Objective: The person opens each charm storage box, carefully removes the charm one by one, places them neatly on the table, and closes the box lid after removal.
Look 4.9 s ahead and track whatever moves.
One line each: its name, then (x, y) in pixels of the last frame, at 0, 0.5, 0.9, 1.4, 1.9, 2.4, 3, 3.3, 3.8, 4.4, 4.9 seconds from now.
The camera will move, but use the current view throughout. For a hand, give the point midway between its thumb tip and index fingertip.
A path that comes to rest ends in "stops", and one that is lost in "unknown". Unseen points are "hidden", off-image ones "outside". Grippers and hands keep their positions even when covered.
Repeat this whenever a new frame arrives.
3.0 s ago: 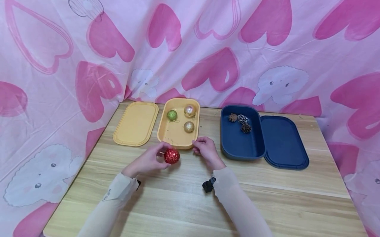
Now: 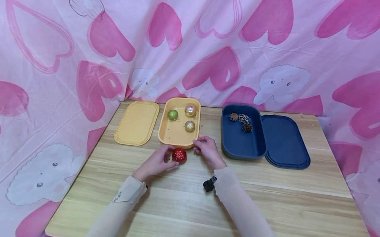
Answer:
left hand: (177, 158) (176, 158) (173, 158) (168, 152) (172, 134) (185, 126) (190, 126) (192, 125) (193, 128) (191, 131) (190, 130)

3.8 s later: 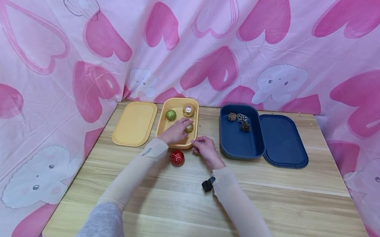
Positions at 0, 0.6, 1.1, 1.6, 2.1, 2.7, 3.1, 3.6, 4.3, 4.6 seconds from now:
glittery gold ball ornament: (189, 128) (187, 131) (185, 131) (183, 131) (181, 130) (183, 133) (185, 137) (195, 151) (203, 165) (204, 166)
left hand: (191, 128) (189, 131) (188, 130) (185, 130) (183, 129) (184, 132) (186, 137) (197, 152) (206, 165) (207, 167)
right hand: (193, 142) (193, 141) (194, 141) (193, 141) (194, 141) (198, 138) (206, 135) (212, 131) (218, 134) (222, 136)

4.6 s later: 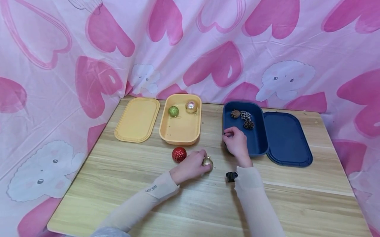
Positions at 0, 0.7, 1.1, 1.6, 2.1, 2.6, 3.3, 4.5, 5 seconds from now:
left hand: (209, 164) (210, 162) (213, 158) (211, 160) (195, 143) (165, 128) stops
right hand: (225, 134) (225, 135) (225, 135) (225, 135) (225, 135) (224, 133) (206, 117) (193, 110) (190, 108)

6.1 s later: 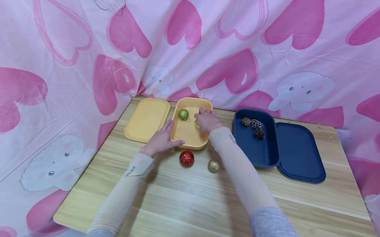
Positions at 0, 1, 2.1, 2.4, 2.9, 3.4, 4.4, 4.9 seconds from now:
shiny rose-gold ball ornament: (198, 122) (200, 121) (205, 120) (207, 119) (218, 119) (232, 119) (250, 134) (260, 148)
right hand: (198, 123) (199, 123) (204, 122) (207, 120) (215, 118) (229, 119) (249, 133) (260, 147)

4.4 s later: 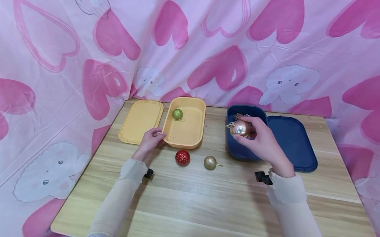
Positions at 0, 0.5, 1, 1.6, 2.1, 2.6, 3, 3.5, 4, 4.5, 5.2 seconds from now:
shiny rose-gold ball ornament: (240, 129) (250, 142) (246, 160) (241, 172) (240, 173) (241, 169) (240, 168) stops
right hand: (239, 128) (251, 141) (247, 159) (241, 172) (241, 171) (241, 168) stops

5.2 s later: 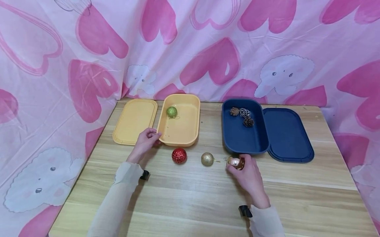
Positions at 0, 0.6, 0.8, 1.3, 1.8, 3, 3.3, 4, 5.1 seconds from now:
right hand: (236, 162) (239, 162) (239, 162) (244, 162) (248, 149) (204, 120) (192, 119) (181, 119) (174, 116)

